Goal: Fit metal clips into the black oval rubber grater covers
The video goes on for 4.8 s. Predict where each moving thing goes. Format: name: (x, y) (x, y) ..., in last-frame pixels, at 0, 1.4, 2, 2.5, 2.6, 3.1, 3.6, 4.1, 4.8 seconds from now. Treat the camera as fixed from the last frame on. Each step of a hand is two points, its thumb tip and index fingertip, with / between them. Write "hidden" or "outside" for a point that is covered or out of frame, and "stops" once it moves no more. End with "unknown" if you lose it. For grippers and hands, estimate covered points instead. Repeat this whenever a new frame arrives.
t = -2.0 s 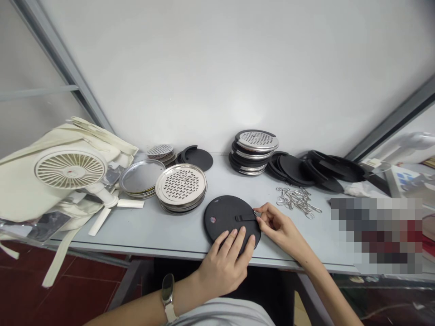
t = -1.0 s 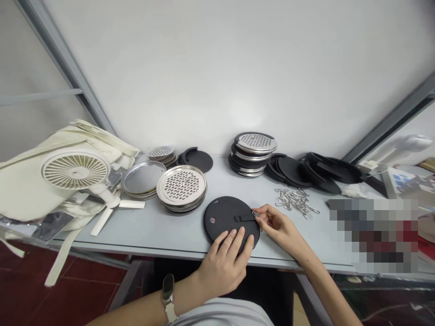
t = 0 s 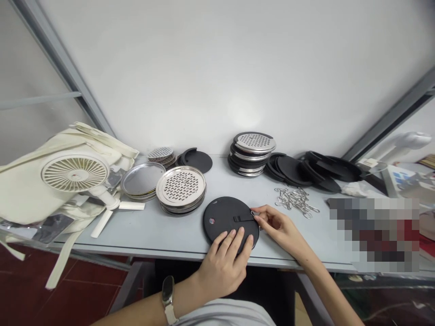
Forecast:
left hand: (245, 260)/(252, 238) (252, 217)/(252, 212) (252, 218)/(257, 211) stops
right hand: (256, 216)/(252, 212) (258, 212)/(258, 218) (256, 213)/(262, 226) (256, 213)/(263, 225) (256, 213)/(262, 225) (256, 214)/(264, 227) stops

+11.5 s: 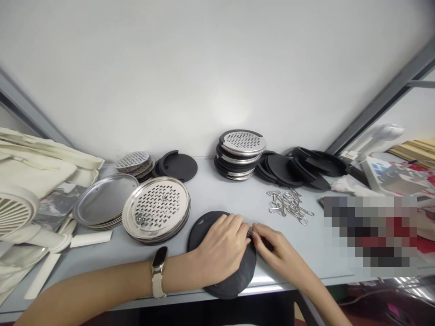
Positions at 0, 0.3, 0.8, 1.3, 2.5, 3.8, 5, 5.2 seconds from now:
left hand: (245, 238)/(248, 236) (243, 238)/(247, 236) (243, 239)/(245, 239) (246, 238)/(246, 236) (244, 237)/(244, 239) (243, 239)/(258, 220) (239, 244)/(259, 234) (239, 246)/(260, 236)

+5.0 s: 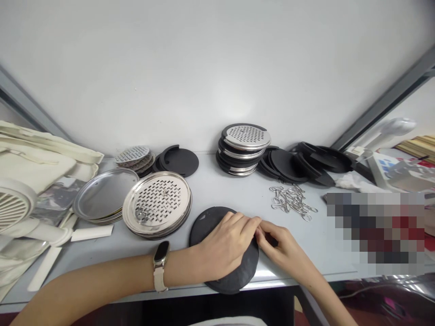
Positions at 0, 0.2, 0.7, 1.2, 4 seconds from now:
right hand: (255, 229)/(259, 244) (254, 230)/(259, 244) (255, 231)/(259, 244) (255, 231)/(261, 245) (253, 227)/(267, 244)

